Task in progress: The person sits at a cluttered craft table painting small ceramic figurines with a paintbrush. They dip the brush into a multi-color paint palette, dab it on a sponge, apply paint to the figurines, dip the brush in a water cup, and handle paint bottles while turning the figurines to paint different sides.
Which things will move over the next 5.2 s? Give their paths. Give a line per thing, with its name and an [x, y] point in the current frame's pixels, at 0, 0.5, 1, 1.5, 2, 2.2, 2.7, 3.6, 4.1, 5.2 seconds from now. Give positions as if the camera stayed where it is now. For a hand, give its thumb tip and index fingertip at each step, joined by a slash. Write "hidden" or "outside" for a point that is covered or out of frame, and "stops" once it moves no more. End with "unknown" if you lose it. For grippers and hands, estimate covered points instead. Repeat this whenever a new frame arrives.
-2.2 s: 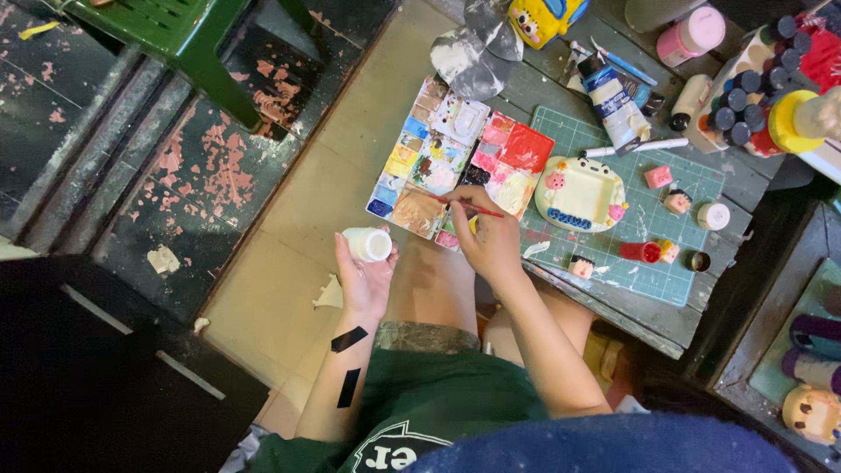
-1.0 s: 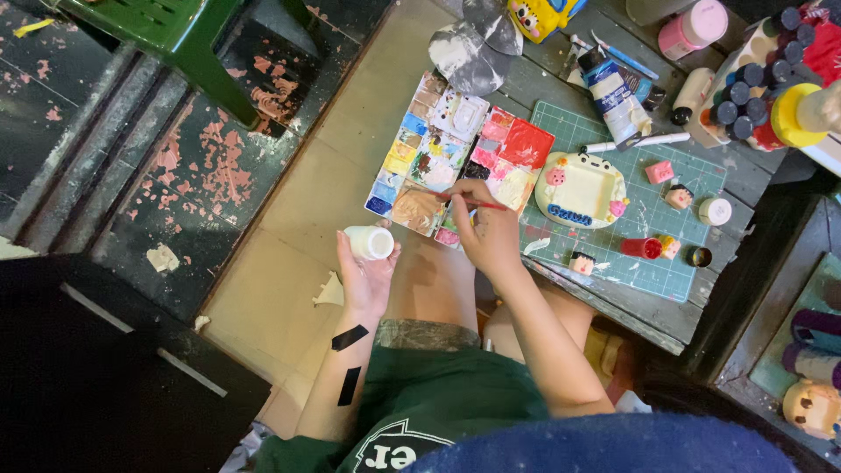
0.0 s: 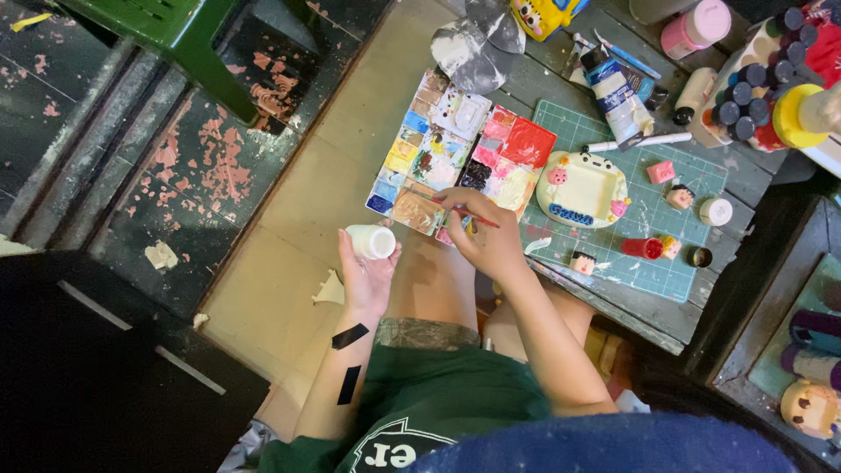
red-handled paintbrush: [460, 210] [452, 210] [460, 192] [459, 189] [455, 189] [455, 190] [457, 198] [467, 180] [465, 177] [459, 177]
right hand: [450, 214]/[447, 203] [447, 215]/[443, 208] [454, 193]/[451, 189] [456, 187]/[454, 186] [449, 188]/[446, 189] [454, 191]/[451, 187] [453, 202]/[453, 191] [463, 182]/[464, 178] [465, 175]/[466, 173] [458, 173]/[457, 174]

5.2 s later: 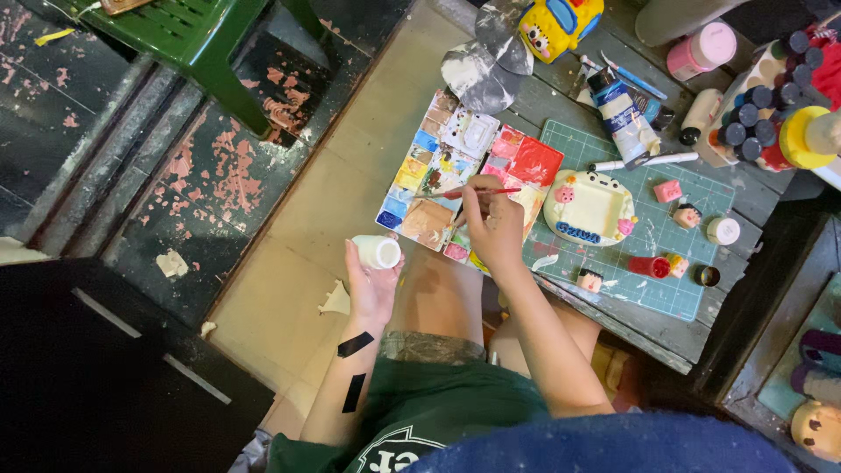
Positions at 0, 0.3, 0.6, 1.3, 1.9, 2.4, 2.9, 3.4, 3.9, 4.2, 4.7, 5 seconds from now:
red-handled paintbrush: [467, 193] [466, 195] [466, 198] [465, 200] [466, 198] [467, 208] [472, 216] [477, 216] [470, 205] [472, 202] [466, 199] [466, 200]
right hand: [466, 189]/[465, 190] [464, 193]/[462, 192] [464, 194]/[465, 195] [462, 196]/[457, 202] [467, 195]/[462, 194] [465, 211]/[461, 208] [473, 218]/[466, 213] [473, 219]/[469, 210] [472, 205]/[471, 202] [475, 201]/[469, 200] [467, 197]/[468, 195] [465, 196]/[467, 192]

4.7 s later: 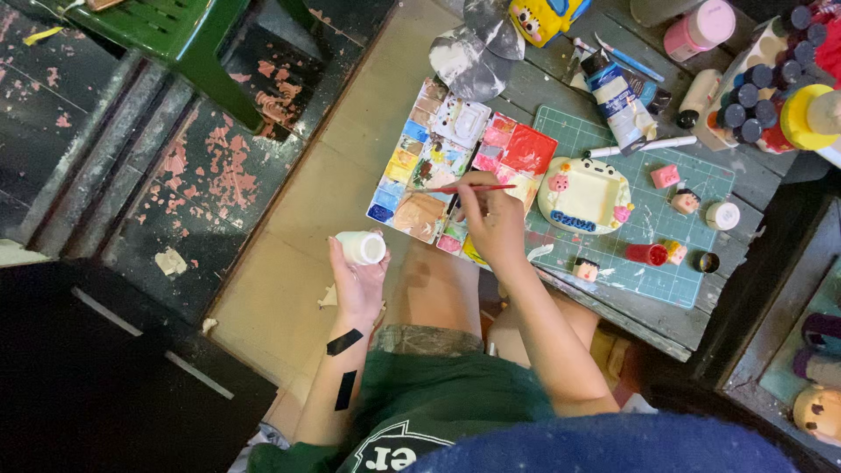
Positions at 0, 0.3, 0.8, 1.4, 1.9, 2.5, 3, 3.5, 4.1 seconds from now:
red-handled paintbrush: [460, 189] [459, 190] [542, 228] [625, 335] [610, 328] [595, 345] [599, 350] stops
small white paint jar: [361, 247] [362, 247] [361, 249] [531, 277] [528, 246] [537, 235] stops
left hand: [328, 240]/[360, 232] [329, 239]/[358, 232] [333, 247]/[354, 235] [507, 287]/[482, 247] [495, 258]/[472, 228] [502, 254]/[491, 216] [525, 300]/[525, 284] [547, 292]/[547, 259] [546, 289]/[548, 258]
right hand: [461, 188]/[462, 186] [459, 187]/[460, 182] [549, 230]/[555, 227] [630, 337]/[621, 328] [596, 312]/[592, 306] [560, 307]/[570, 305] [560, 309]/[572, 309] stops

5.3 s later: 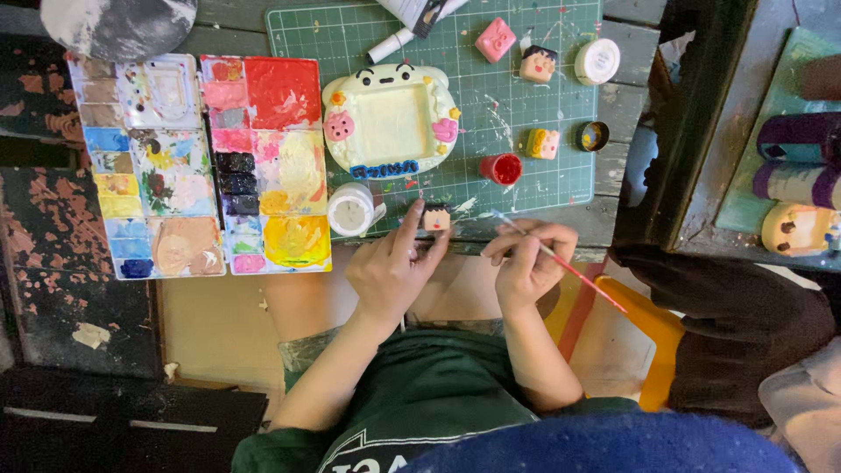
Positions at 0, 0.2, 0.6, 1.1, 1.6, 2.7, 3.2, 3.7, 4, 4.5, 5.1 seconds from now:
red-handled paintbrush: [559, 260] [564, 255] [560, 254] [582, 328] [593, 342] [590, 338] [591, 336] [594, 344] [595, 344] stops
cube head figurine with black hair: [436, 217] [430, 228] [426, 277] [452, 383] [458, 395] [459, 402] stops
left hand: [442, 228]/[418, 198] [434, 236]/[417, 203] [425, 276]/[410, 245] [446, 351]/[439, 319] [451, 361]/[445, 328] [455, 366]/[444, 334] [455, 366]/[445, 335] [457, 366]/[445, 341] stops
right hand: [531, 235]/[536, 233] [540, 230]/[546, 227] [520, 234]/[527, 232] [517, 323]/[513, 323] [515, 339]/[513, 340] [510, 335]/[508, 336] [517, 333]/[512, 336] [516, 341]/[512, 344] stops

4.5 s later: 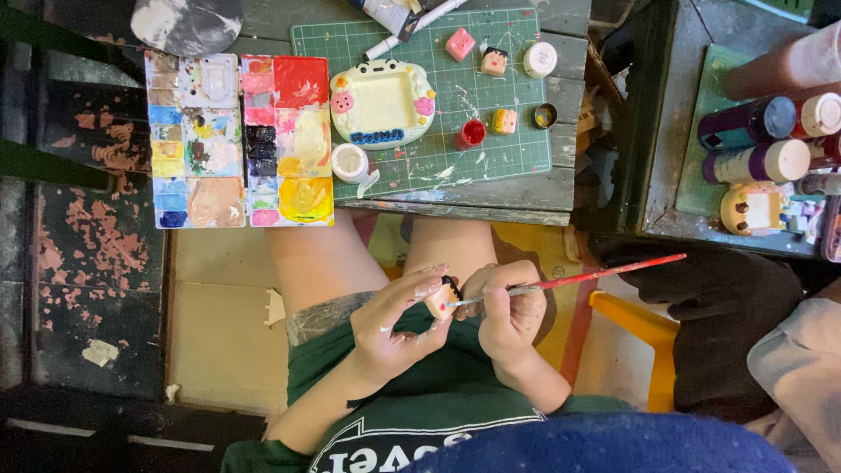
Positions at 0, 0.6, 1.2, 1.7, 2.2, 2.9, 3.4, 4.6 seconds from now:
red-handled paintbrush: [566, 281] [568, 281] [568, 278] [572, 288] [572, 282] [576, 308] [571, 299] [568, 297]
left hand: [448, 310]/[433, 280] [448, 310]/[434, 279] [448, 312]/[433, 282] [450, 315]/[432, 286] [450, 316]/[425, 294] [446, 313]/[410, 308] stops
right hand: [493, 284]/[493, 289] [493, 283]/[493, 288] [503, 281]/[498, 286] [499, 288]/[497, 292] [520, 282]/[515, 287] [501, 310]/[499, 303] [492, 302]/[492, 301] [489, 298]/[488, 302]

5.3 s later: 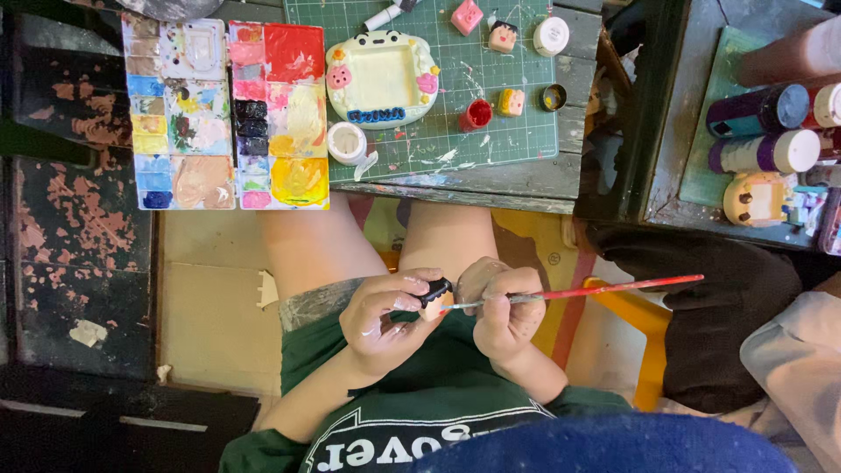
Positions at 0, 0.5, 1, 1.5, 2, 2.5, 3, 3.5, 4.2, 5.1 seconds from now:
red-handled paintbrush: [573, 293] [574, 293] [573, 290] [575, 291] [588, 275] [584, 271] [580, 274] [577, 274] [578, 274] [585, 248]
cube head figurine with black hair: [436, 300] [436, 299] [435, 297] [435, 297] [438, 294] [435, 302] [436, 303] [435, 302] [437, 302] [438, 263]
left hand: [446, 302]/[412, 299] [447, 303]/[413, 299] [446, 303]/[412, 297] [445, 300]/[411, 297] [444, 317]/[433, 275] [432, 319]/[440, 272] [434, 320]/[439, 274] [433, 319]/[436, 272] [434, 319]/[439, 272] [444, 281]/[418, 259]
right hand: [494, 294]/[494, 293] [492, 293]/[492, 293] [500, 291]/[497, 291] [492, 291]/[491, 292] [520, 285]/[513, 283] [494, 284]/[496, 285] [491, 287]/[494, 286] [492, 286]/[492, 286] [495, 286]/[495, 286] [549, 235]/[541, 240]

